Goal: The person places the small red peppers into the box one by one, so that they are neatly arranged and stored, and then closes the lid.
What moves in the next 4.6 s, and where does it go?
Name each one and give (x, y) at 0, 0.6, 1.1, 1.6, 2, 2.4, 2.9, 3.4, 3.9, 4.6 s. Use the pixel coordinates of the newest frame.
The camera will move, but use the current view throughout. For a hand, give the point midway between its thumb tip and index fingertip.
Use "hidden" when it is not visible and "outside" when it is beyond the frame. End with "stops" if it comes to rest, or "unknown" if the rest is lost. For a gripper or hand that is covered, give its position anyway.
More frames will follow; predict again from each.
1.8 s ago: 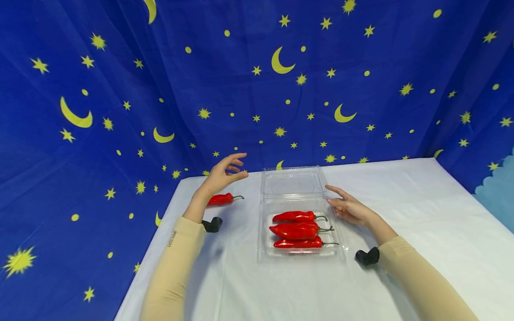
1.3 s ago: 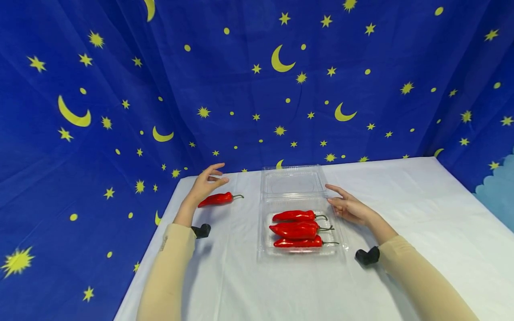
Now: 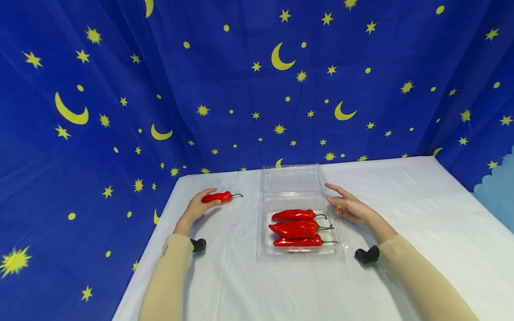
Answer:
small red pepper: (218, 197) (220, 198) (222, 193) (223, 179) (237, 170) (261, 176) (282, 193) (292, 203) (298, 210) (299, 212)
left hand: (216, 195) (218, 198) (220, 194) (222, 178) (236, 170) (261, 176) (283, 192) (293, 203) (299, 211) (300, 213)

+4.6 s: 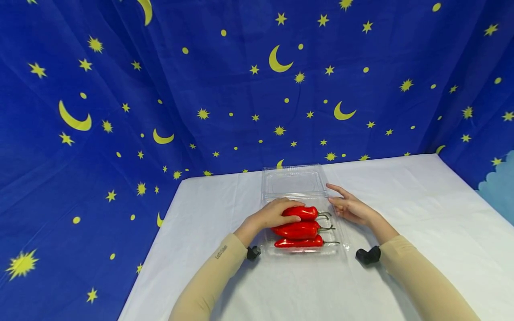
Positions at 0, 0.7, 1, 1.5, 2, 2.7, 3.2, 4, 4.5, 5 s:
clear plastic box with hinged lid: (298, 210) (298, 210) (298, 210) (298, 210) (299, 206) (301, 217) (301, 222) (301, 224) (301, 223) (298, 213)
left hand: (301, 213) (295, 207) (271, 182) (258, 190) (262, 196) (260, 199) (259, 201) (257, 240) (259, 237) (260, 227)
right hand: (327, 193) (328, 191) (339, 182) (336, 190) (331, 192) (333, 196) (336, 200) (350, 239) (345, 240) (338, 227)

